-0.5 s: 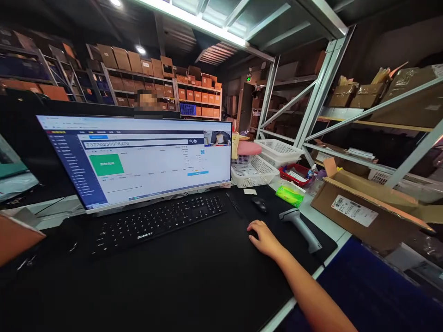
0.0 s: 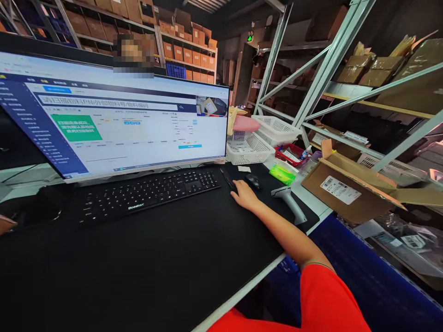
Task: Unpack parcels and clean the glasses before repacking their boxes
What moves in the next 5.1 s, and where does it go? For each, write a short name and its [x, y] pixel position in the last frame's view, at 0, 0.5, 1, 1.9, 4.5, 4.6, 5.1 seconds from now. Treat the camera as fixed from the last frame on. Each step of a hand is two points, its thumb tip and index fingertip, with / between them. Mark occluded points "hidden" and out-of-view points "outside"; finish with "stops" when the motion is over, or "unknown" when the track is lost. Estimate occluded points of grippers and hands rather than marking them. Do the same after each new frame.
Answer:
taped cardboard parcel with glasses: hidden outside [65, 322] outside hidden outside outside
slim black-handled knife: [227, 179] [226, 181] [167, 194] outside [175, 244] [179, 241] [201, 217]
right hand: [229, 193]/[231, 186] [223, 185]/[225, 180] [172, 205]/[172, 201] [113, 271]/[100, 305] [196, 236]/[181, 229] [200, 230]/[186, 223] [219, 213]/[206, 206]

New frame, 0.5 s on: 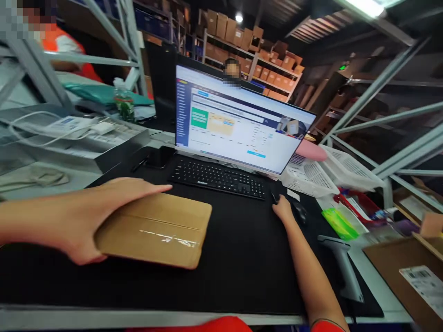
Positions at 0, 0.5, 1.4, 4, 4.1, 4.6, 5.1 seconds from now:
taped cardboard parcel with glasses: [156, 231] [163, 235] [154, 239] hidden [154, 248] [141, 232] [138, 224]
slim black-handled knife: [275, 197] [243, 186] [166, 229] [232, 229] [234, 227] [259, 218] [171, 288]
left hand: [155, 221]/[151, 196] [146, 257]/[150, 247] [152, 264]/[139, 250] unknown
right hand: [269, 199]/[273, 196] [242, 196]/[238, 193] [202, 221]/[199, 240] [244, 232]/[234, 219] [248, 229]/[239, 216] [273, 225]/[262, 211] [210, 273]/[198, 256]

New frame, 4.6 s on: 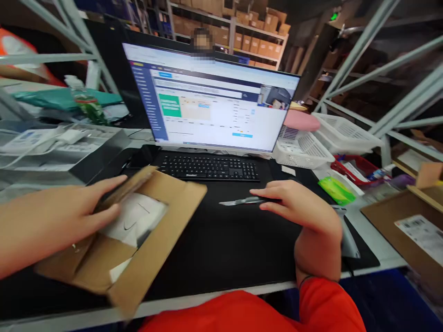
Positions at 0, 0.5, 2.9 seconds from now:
taped cardboard parcel with glasses: [128, 235] [120, 228] [139, 224]
slim black-handled knife: [244, 201] [159, 279] hidden
left hand: [123, 197]/[119, 180] [68, 218]/[47, 201] [101, 241]/[114, 210]
right hand: [260, 205]/[248, 193] [196, 263]/[182, 249] [242, 165]/[243, 162]

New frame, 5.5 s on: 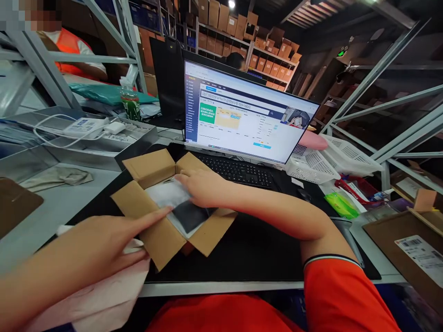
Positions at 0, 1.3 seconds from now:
clear pouch with black cloth: [179, 205] [254, 222]
right hand: [190, 195]/[177, 185] [224, 213]/[212, 186]

